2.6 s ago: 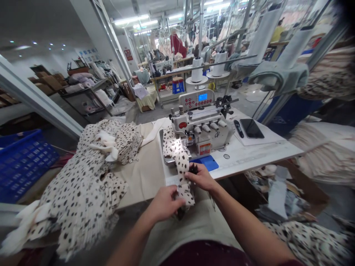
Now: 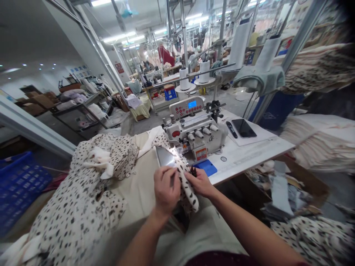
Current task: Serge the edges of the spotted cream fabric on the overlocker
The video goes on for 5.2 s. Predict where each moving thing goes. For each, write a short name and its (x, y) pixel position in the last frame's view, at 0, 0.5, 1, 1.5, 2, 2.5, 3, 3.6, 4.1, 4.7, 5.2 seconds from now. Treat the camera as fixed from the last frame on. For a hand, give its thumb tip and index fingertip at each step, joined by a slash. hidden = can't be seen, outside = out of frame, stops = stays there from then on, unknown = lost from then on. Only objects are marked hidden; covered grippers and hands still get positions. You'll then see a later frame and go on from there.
spotted cream fabric strip: (181, 168) (176, 171) (178, 164) (178, 162) (178, 162) (179, 162) (179, 162) (176, 160) (176, 157) (172, 155) (172, 155)
left hand: (177, 175)/(176, 170) (168, 179)/(162, 180) (181, 174)/(185, 170) (180, 172)/(184, 165) (181, 171)/(184, 165) (183, 171)/(185, 167) (183, 170)/(184, 167) (184, 170)/(185, 167) (187, 174)/(188, 171) stops

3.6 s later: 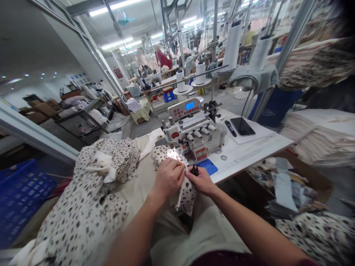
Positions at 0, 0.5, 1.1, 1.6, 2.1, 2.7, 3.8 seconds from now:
spotted cream fabric strip: (176, 161) (176, 158) (173, 156) (173, 155) (172, 155) (170, 154) (157, 146)
left hand: (184, 170)/(186, 168) (188, 174)/(189, 171) (188, 174)/(190, 171) (188, 174)/(190, 172) (188, 174)/(189, 171) (188, 174)/(189, 171) (168, 157)/(171, 156)
right hand: (185, 173)/(185, 175) (188, 170)/(185, 173) (188, 169)/(186, 172) (188, 169)/(186, 173) (188, 169)/(187, 172) (188, 169)/(187, 173) (200, 171)/(197, 168)

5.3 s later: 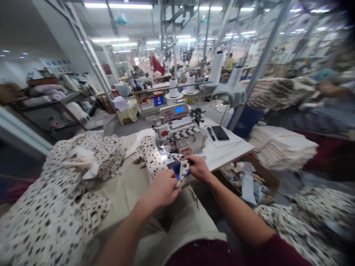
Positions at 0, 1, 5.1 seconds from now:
spotted cream fabric strip: (154, 159) (204, 187) hidden
left hand: (180, 188)/(176, 188) (146, 161)/(147, 158) unknown
right hand: (187, 165)/(181, 163) (292, 225)/(286, 220) (235, 165)/(236, 165)

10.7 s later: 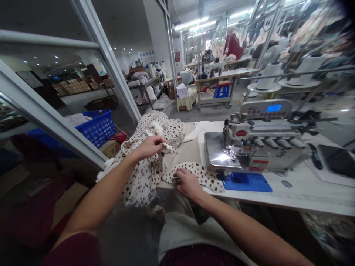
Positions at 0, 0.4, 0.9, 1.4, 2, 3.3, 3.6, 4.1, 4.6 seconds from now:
curved spotted cream fabric piece: (197, 175) (199, 176) (211, 174) (217, 176) (222, 176) (227, 179) (226, 180) (225, 180) (225, 161)
long spotted cream fabric panel: (155, 154) (150, 154) (165, 161) (168, 156) (172, 155) (175, 162) stops
small black-handled scissors: (176, 181) (179, 176) (222, 174) (231, 173) (239, 172) hidden (246, 167) (244, 166) (243, 161)
left hand: (163, 148)/(166, 146) (163, 144)/(163, 143) (211, 171)/(208, 167) (219, 166)/(215, 162) (223, 163)/(222, 158) (234, 168)/(239, 165) (232, 169)/(238, 165) (232, 170)/(238, 166) (231, 168)/(238, 161)
right hand: (176, 180)/(175, 178) (179, 175)/(178, 175) (211, 169)/(208, 171) (219, 167)/(215, 170) (227, 167)/(223, 169) unknown

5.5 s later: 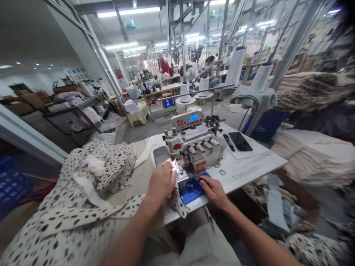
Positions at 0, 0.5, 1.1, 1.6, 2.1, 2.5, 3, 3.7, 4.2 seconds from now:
curved spotted cream fabric piece: (177, 198) (176, 203) (192, 180) (138, 221) (138, 224) (141, 225) (142, 225) (162, 228) hidden
long spotted cream fabric panel: (119, 211) (117, 211) (119, 218) (113, 213) (124, 210) stops
spotted cream fabric piece: hidden hidden hidden hidden hidden (51, 263) (56, 262) (108, 246) (191, 201)
small black-handled scissors: (199, 178) (186, 192) (203, 189) (170, 213) (174, 213) (182, 212) (183, 211) (204, 190) (219, 175)
left hand: (175, 171)/(174, 169) (167, 177)/(168, 172) (188, 185)/(192, 183) (101, 212)/(106, 214) (131, 232)/(137, 224) (52, 228)/(53, 225) (63, 230)/(55, 237) (111, 231)/(124, 220) (181, 229)/(180, 202)
right hand: (201, 181)/(197, 181) (186, 189)/(185, 194) (193, 187)/(193, 184) (174, 209)/(166, 208) (174, 212)/(168, 206) (176, 211)/(173, 206) (176, 212)/(174, 211) (118, 226)/(121, 191) (212, 175)/(209, 170)

